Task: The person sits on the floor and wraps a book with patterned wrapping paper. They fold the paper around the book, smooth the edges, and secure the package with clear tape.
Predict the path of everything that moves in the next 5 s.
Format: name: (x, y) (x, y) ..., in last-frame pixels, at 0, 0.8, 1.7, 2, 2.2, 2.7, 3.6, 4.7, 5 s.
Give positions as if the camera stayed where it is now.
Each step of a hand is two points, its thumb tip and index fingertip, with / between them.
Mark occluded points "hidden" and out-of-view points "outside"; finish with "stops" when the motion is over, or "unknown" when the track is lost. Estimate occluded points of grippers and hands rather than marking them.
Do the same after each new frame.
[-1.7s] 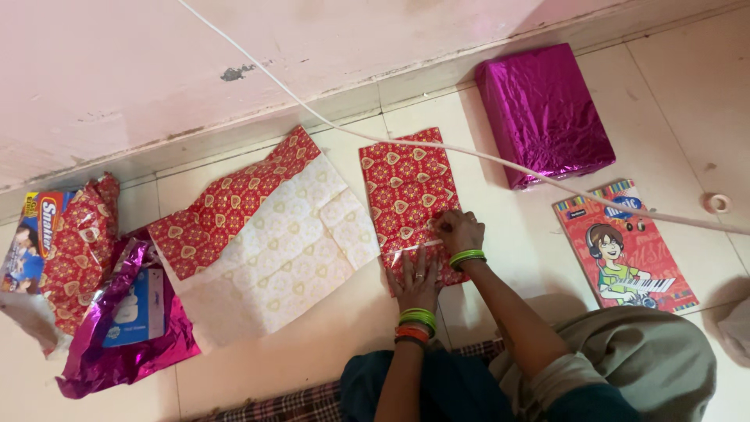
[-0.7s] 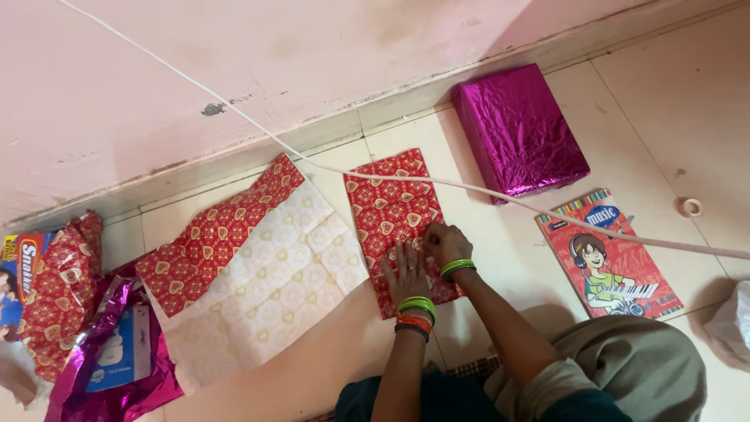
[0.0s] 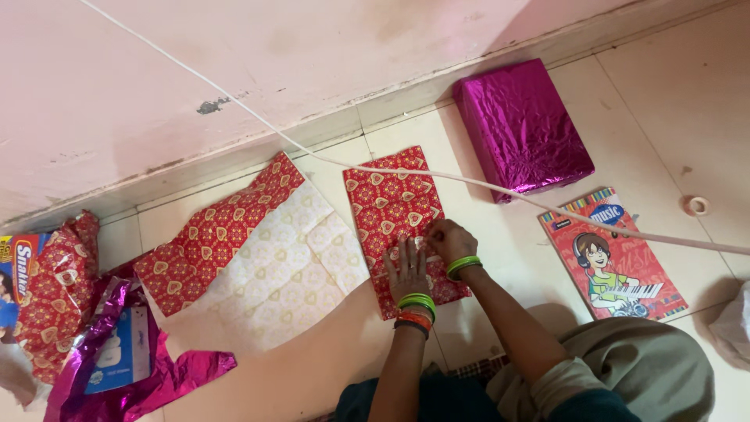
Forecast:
book wrapped in red heart-patterned paper: (402, 230) (403, 229) (405, 230) (402, 229) (400, 231) (400, 231) (412, 262) (408, 272) (412, 273)
left hand: (420, 274)/(420, 246) (428, 274)/(421, 246) (427, 292)/(422, 248) (428, 293)/(418, 259) (419, 297)/(402, 270) (407, 291)/(381, 267) (393, 315)/(371, 294) (420, 316)/(410, 308) (422, 318)/(410, 307)
right hand: (427, 239)/(432, 232) (429, 227)/(437, 223) (428, 301)/(433, 263) (426, 303)/(438, 262) (426, 297)/(443, 259) (426, 293)/(445, 257) (453, 302)/(469, 271) (479, 271)/(508, 256) (485, 288)/(509, 284)

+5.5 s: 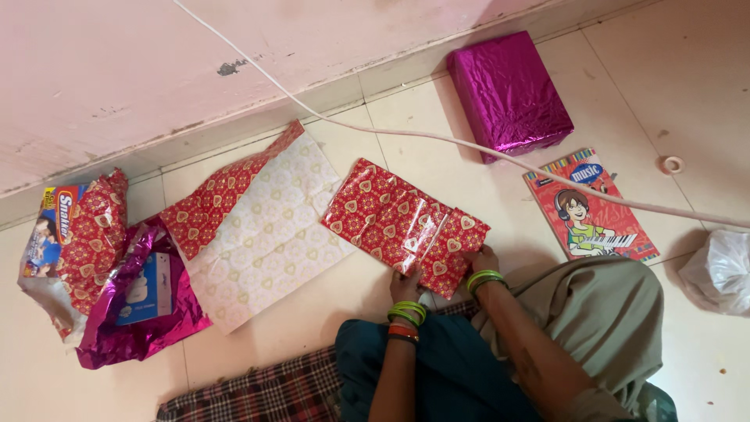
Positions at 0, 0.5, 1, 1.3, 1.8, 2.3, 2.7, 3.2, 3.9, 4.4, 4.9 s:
book wrapped in red heart-patterned paper: (407, 229) (412, 228) (441, 231) (433, 226) (434, 228) (431, 226) (431, 227) (431, 224) stops
left hand: (417, 266)/(411, 260) (406, 263)/(400, 261) (400, 263)/(399, 262) (398, 270)/(397, 267) (468, 282)/(465, 258) (462, 263)/(454, 237) (448, 263)/(443, 237) (435, 249)/(441, 232) (420, 234)/(404, 213) (410, 218)/(397, 191) (403, 216)/(397, 205)
right hand: (463, 249)/(469, 239) (476, 241)/(480, 228) (511, 219)/(511, 205) (500, 204)/(507, 186) (500, 205)/(506, 187) (502, 208)/(506, 188) (487, 211)/(502, 187) (446, 226)/(452, 200) stops

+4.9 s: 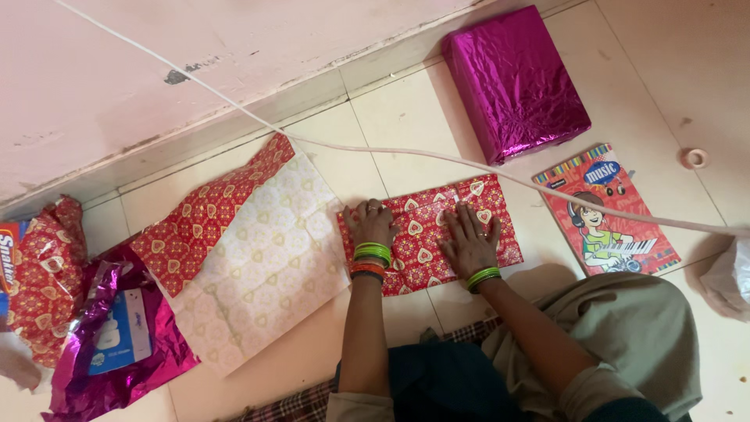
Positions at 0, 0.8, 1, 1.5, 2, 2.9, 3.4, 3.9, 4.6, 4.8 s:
right hand: (441, 240)/(449, 210) (420, 248)/(425, 216) (416, 249)/(416, 218) (416, 248)/(418, 214) (462, 210)/(481, 184) (449, 212)/(474, 182) (454, 207)/(477, 180) (476, 192)/(468, 185) (464, 179)/(464, 180) (459, 181)/(464, 180)

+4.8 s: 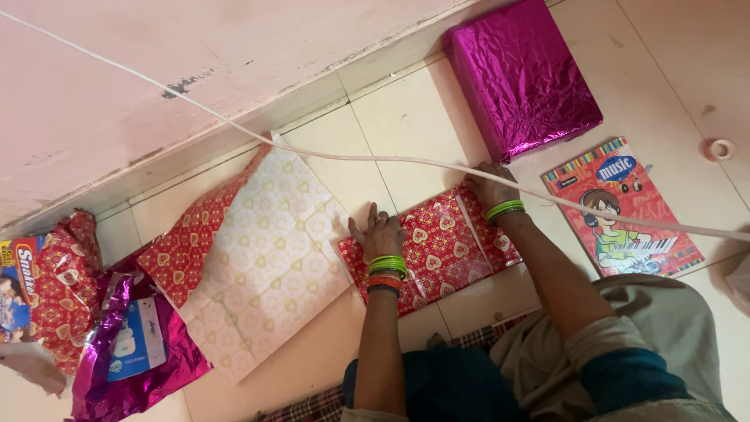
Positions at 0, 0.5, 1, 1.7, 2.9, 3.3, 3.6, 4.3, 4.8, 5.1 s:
left hand: (407, 234)/(398, 225) (407, 232)/(397, 223) (406, 234)/(396, 224) (377, 250)/(366, 245) (416, 241)/(387, 219) (396, 243)/(371, 225) (385, 248)/(359, 231) (370, 252)/(343, 237) (366, 255)/(335, 244) (407, 257)/(377, 238)
right hand: (467, 182)/(472, 181) (467, 189)/(470, 180) (437, 220)/(453, 188) stops

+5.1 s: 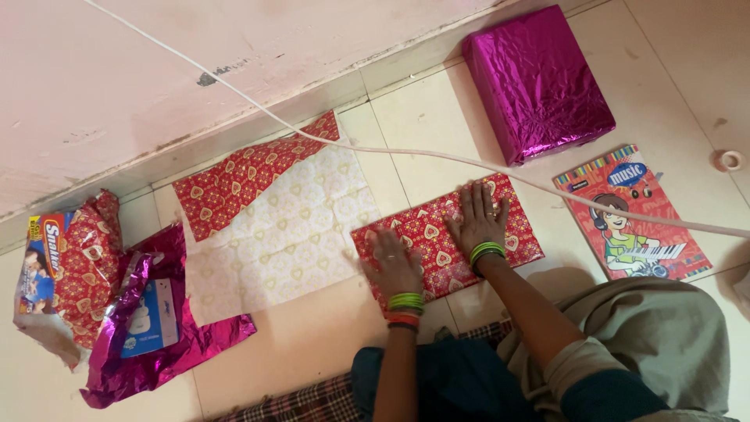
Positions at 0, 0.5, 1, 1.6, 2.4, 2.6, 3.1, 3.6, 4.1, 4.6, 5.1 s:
book wrapped in red heart-patterned paper: (446, 244) (446, 244) (446, 245) (445, 245) (444, 246) (444, 244) (450, 241) (464, 236) stops
left hand: (416, 249)/(388, 230) (451, 264)/(424, 241) (400, 259)/(373, 247) (361, 283)/(353, 291) (377, 280)/(359, 282) (380, 279)/(366, 276) (408, 271)/(400, 254) (446, 258)/(419, 228) (455, 257)/(423, 229) (442, 250)/(423, 226) (444, 249)/(423, 226)
right hand: (447, 216)/(466, 185) (447, 217)/(466, 185) (447, 218)/(466, 187) (446, 218)/(466, 187) (446, 219)/(465, 187) (445, 218)/(465, 187) (446, 217)/(466, 187) (446, 218)/(467, 186) (447, 217)/(467, 186) (459, 211)/(473, 182) (494, 227)/(498, 217)

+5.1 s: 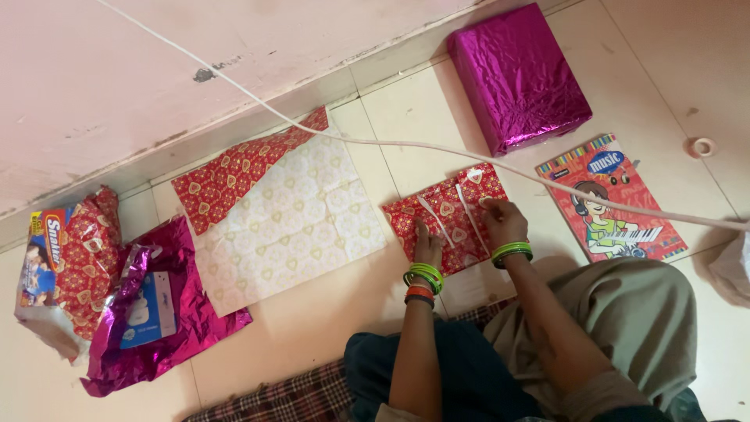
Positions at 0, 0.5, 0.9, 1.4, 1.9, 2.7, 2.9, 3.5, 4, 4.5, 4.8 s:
left hand: (435, 238)/(415, 216) (439, 239)/(416, 219) (439, 240)/(416, 218) (435, 250)/(418, 218) (434, 245)/(418, 210) (432, 249)/(419, 203) (429, 235)/(420, 199) (421, 227)/(420, 201) (421, 225)/(420, 201) (431, 236)/(420, 198) (434, 246)/(421, 203)
right hand: (482, 214)/(485, 204) (456, 234)/(459, 219) (453, 232)/(462, 226) (456, 233)/(463, 226) (456, 233)/(462, 227) (456, 233)/(462, 227) (456, 234)/(462, 227) (454, 232)/(464, 227) (446, 233)/(469, 215) (437, 239)/(460, 216) (436, 237)/(455, 214)

